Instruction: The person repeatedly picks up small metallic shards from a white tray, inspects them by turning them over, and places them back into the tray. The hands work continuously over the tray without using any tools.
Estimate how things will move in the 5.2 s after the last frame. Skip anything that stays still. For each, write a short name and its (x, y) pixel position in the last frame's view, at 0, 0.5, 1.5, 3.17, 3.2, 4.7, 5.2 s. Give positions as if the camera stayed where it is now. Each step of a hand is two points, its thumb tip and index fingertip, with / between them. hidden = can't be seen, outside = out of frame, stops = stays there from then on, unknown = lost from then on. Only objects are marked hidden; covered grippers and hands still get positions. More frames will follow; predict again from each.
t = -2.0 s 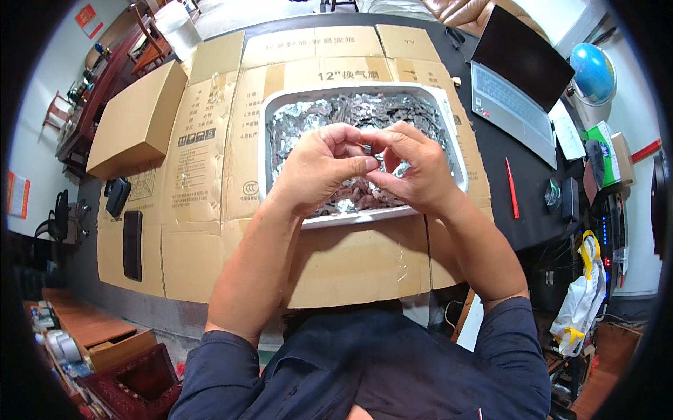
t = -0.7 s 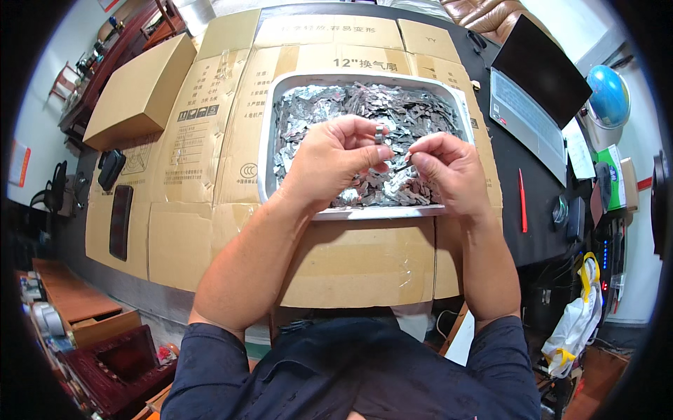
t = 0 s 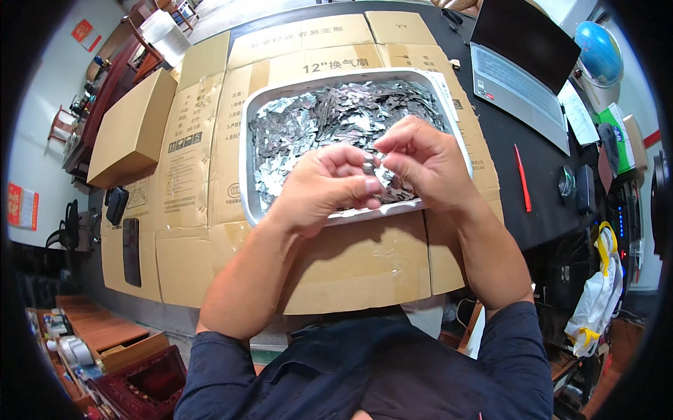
stack of small metal shards: (369, 168) (325, 133) (361, 150) (415, 115) (413, 116) (405, 128) (402, 132)
small flat metal shard: hidden (389, 159) (380, 148) hidden hidden hidden hidden
left hand: (370, 179)/(371, 162) (332, 143)/(331, 128) (367, 165)/(366, 147) (357, 172)/(351, 163) (362, 180)/(354, 171) (355, 184)/(350, 180) (360, 184)/(351, 174)
right hand: (381, 161)/(380, 145) (398, 165)/(394, 155) (389, 162)/(388, 153) (400, 131)/(410, 99) (398, 131)/(408, 100) (395, 146)/(400, 113) (393, 151)/(397, 116)

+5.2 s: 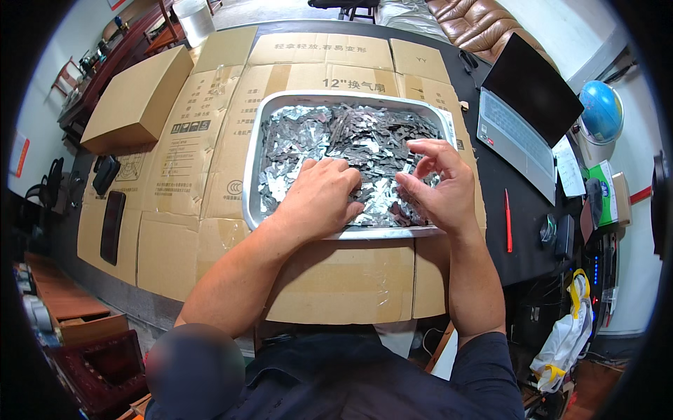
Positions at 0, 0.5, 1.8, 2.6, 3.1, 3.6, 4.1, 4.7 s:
stack of small metal shards: (410, 163) (406, 166) (378, 187) (423, 141) (419, 144) (408, 154) (378, 181) (377, 186)
small flat metal shard: hidden hidden hidden hidden hidden (356, 192) (370, 170) (373, 177)
left hand: (359, 204)/(352, 193) (368, 193)/(362, 192) (376, 193)/(367, 191) (367, 205)/(377, 178) (367, 205)/(370, 192) (368, 192)/(367, 185) (370, 175)/(366, 169) (373, 188)/(368, 172)
right hand: (397, 178)/(409, 147) (395, 181)/(405, 151) (370, 209)/(377, 173) (410, 153)/(427, 126) (405, 157)/(423, 129) (397, 170)/(411, 135) (372, 199)/(378, 163) (371, 208)/(376, 169)

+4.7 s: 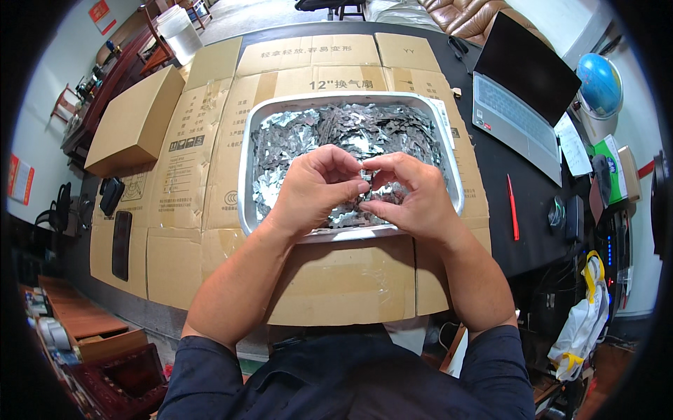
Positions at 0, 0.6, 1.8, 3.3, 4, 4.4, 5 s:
stack of small metal shards: (368, 184) (365, 190) (366, 183) (432, 117) (427, 121) (415, 130) (387, 166)
left hand: (364, 186)/(357, 170) (360, 191)/(354, 173) (367, 191)/(366, 178) (357, 191)/(357, 182) (364, 190)/(358, 188) (365, 182)/(363, 178) (362, 151)/(368, 142)
right hand: (364, 206)/(364, 167) (366, 210)/(362, 171) (363, 206)/(363, 167) (419, 126)/(435, 108) (412, 131)/(428, 111) (402, 142)/(416, 116) (380, 188)/(387, 146)

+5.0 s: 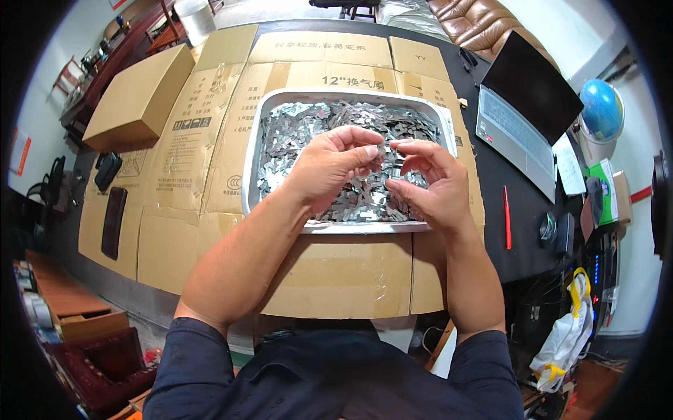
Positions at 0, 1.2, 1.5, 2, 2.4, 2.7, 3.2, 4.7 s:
stack of small metal shards: (395, 165) (389, 168) (388, 167) (389, 165) (389, 168) (387, 168) (407, 151) (391, 166)
left hand: (372, 149)/(378, 140) (388, 170)/(383, 161) (386, 169)/(381, 160) (385, 166)/(382, 160) (387, 168)/(385, 162) (388, 166)/(382, 160) (356, 162)/(356, 148) (365, 145)/(363, 150)
right hand: (387, 186)/(397, 146) (382, 188)/(388, 149) (382, 189)/(387, 149) (383, 187)/(389, 147) (380, 188)/(387, 150) (380, 185)/(386, 151) (395, 164)/(408, 138) (381, 181)/(393, 147)

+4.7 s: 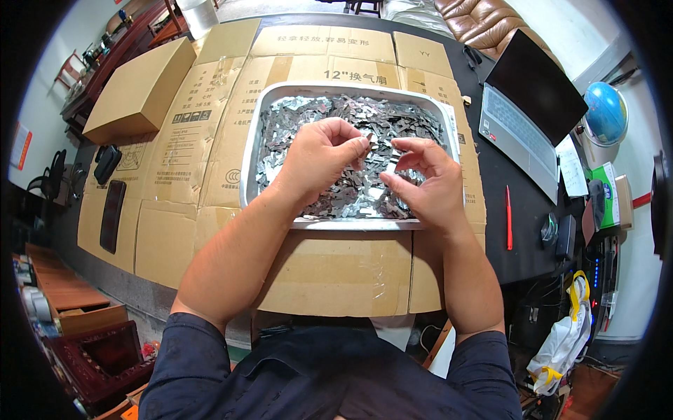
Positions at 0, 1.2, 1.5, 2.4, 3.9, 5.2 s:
small flat metal shard: (369, 138) (381, 147) (382, 146) hidden hidden hidden
left hand: (366, 140)/(364, 145) (379, 151)/(375, 162) (379, 150)/(374, 161) (386, 172)/(379, 162) (340, 149)/(342, 147) (384, 176)/(379, 174)
right hand: (382, 177)/(395, 143) (373, 185)/(386, 138) (373, 185)/(387, 136) (377, 184)/(385, 148) (392, 172)/(400, 142) (374, 191)/(380, 154)

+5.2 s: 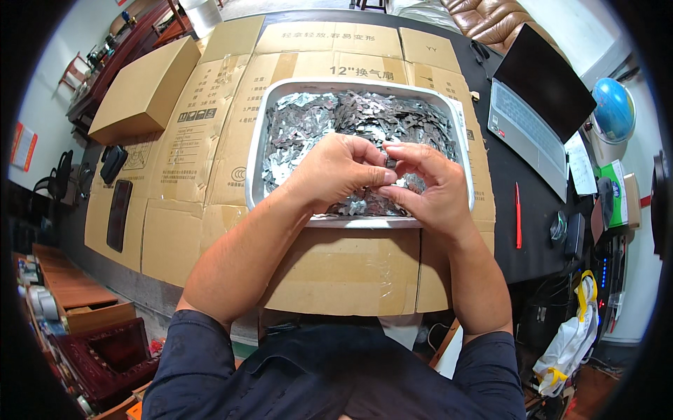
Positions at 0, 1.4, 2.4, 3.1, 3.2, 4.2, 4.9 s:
stack of small metal shards: (390, 166) (424, 138) (430, 130) (433, 123) (433, 122) (384, 174) (376, 187)
small flat metal shard: hidden hidden hidden hidden hidden (358, 167) (369, 174)
left hand: (392, 174)/(386, 171) (357, 166)/(363, 151) (367, 161)/(355, 154) (357, 150)/(354, 146) (358, 153)/(353, 149) (353, 170)/(346, 174) (364, 185)/(366, 191)
right hand: (382, 189)/(387, 151) (408, 153)/(423, 123) (414, 140)/(429, 116) (416, 132)/(433, 109) (416, 133)/(433, 110) (378, 191)/(385, 158) (373, 200)/(371, 168)

